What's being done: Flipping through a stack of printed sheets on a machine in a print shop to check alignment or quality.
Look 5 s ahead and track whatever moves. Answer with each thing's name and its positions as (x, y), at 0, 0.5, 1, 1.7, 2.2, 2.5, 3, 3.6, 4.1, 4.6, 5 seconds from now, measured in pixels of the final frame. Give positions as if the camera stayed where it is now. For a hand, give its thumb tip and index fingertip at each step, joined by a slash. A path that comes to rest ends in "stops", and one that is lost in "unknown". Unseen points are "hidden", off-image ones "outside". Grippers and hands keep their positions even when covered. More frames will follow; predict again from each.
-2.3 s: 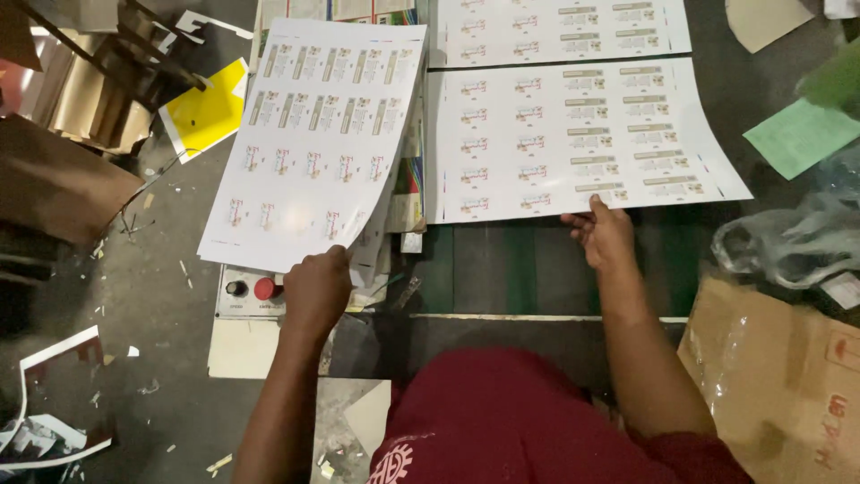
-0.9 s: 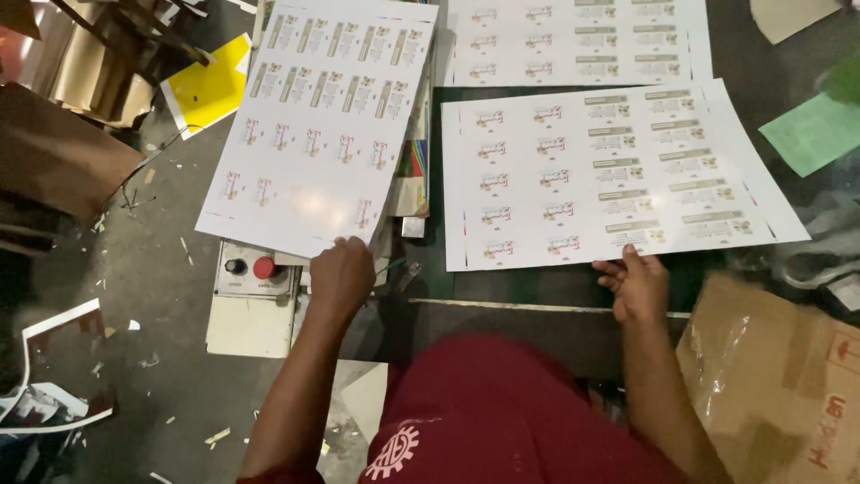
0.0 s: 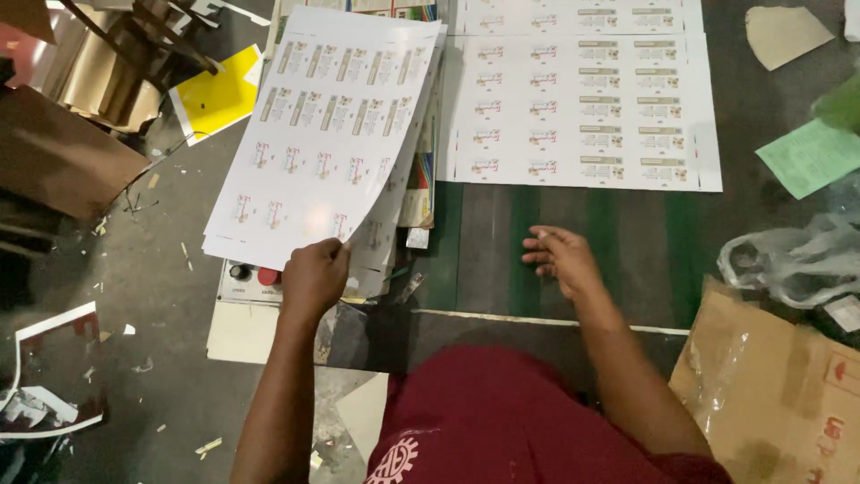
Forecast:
white printed sheet: (327, 141) (438, 146) (604, 153) (590, 21) (590, 21) (590, 21) (590, 21) (590, 21) (590, 21) hidden hidden
white printed sheet: hidden (314, 125) (314, 125) (337, 122) (500, 152) (583, 178) (611, 174) (624, 25) stops
white printed sheet: hidden hidden hidden hidden (323, 137) (323, 137) (344, 138) (340, 138) (488, 166) (623, 177) (610, 152)
white printed sheet: hidden hidden hidden hidden hidden hidden hidden hidden (315, 139) (346, 131) (348, 134)
left hand: (346, 244)/(341, 254) (425, 314)/(440, 287) (417, 261)/(382, 234) (379, 259)/(381, 252) (437, 315)/(448, 289) (409, 263)/(382, 238) (363, 251)/(361, 255) (386, 261)/(389, 251) (440, 319)/(449, 293) (395, 260)/(373, 248) (368, 243)/(364, 250)
right hand: (545, 231)/(534, 229) (504, 187)/(497, 193) (618, 232)/(618, 226) (580, 196)/(566, 205) (574, 185)/(569, 188) (632, 222)/(630, 220) (628, 228)/(625, 227) (576, 220)/(567, 224) (558, 194)/(552, 200) (641, 241)/(638, 237) (606, 215)/(597, 215)

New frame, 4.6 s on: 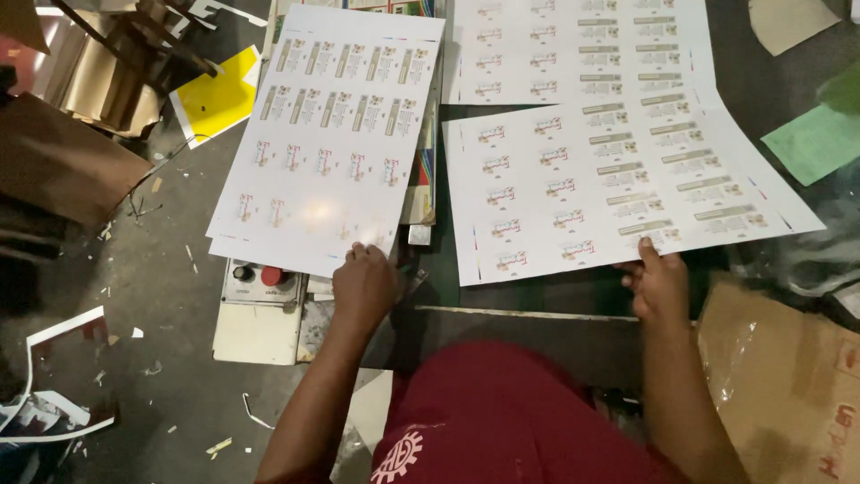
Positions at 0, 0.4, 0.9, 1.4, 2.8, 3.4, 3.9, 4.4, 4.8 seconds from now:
white printed sheet: (618, 181) (603, 156) (606, 23) (606, 23) (606, 23) hidden hidden hidden hidden
white printed sheet: (333, 137) (333, 142) (376, 152) (537, 183) (586, 36) stops
white printed sheet: hidden hidden hidden (316, 146) (323, 138) (493, 182) (618, 187) (596, 144) (571, 22)
white printed sheet: hidden hidden hidden hidden hidden (315, 152) (335, 144) (330, 148) (342, 156)
left hand: (389, 265)/(366, 253) (360, 249)/(356, 256) (430, 292)/(440, 266) (429, 288)/(408, 261) (373, 244)/(375, 239) (464, 331)/(460, 298) (411, 262)/(385, 249) (370, 255)/(369, 261) (405, 278)/(406, 265)
right hand: (640, 239)/(637, 235) (604, 213)/(595, 213) (544, 216)/(532, 217) (593, 217)/(588, 216) (557, 220)/(545, 219) (563, 214)/(554, 214) (622, 253)/(614, 251) (585, 209)/(576, 211) (559, 211)/(547, 214)

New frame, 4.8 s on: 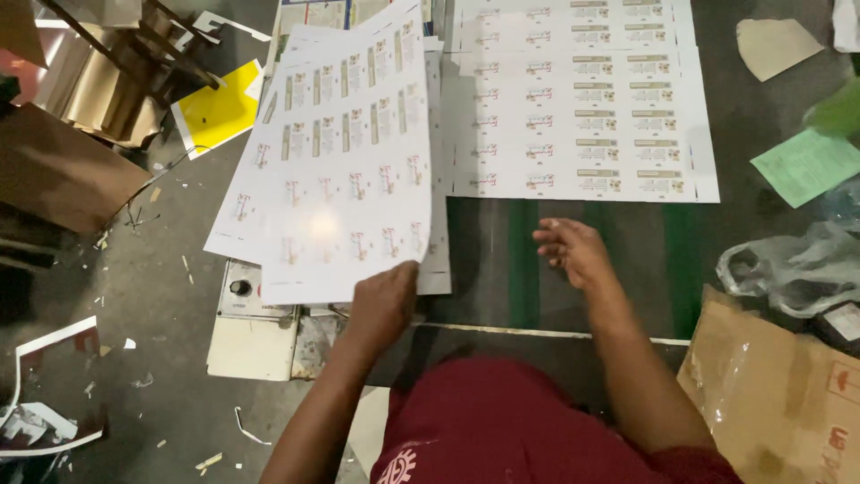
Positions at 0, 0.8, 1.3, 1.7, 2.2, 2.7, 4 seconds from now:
white printed sheet: (349, 161) (568, 170) (597, 180) (587, 141) (597, 89) stops
white printed sheet: hidden (353, 179) (344, 162) (331, 160) (327, 166) (436, 182) (584, 102)
white printed sheet: hidden hidden hidden hidden hidden (315, 164) (341, 166)
left hand: (406, 284)/(408, 271) (415, 272)/(389, 235) (419, 275)/(380, 234) (397, 278)/(385, 275) (365, 256)/(363, 262) (429, 336)/(440, 306) (359, 257)/(359, 247)
right hand: (558, 221)/(546, 224) (618, 227)/(615, 219) (613, 248)/(612, 240) (596, 199)/(595, 192) (587, 185)/(576, 189) (523, 183)/(512, 190) (599, 151)/(594, 150)

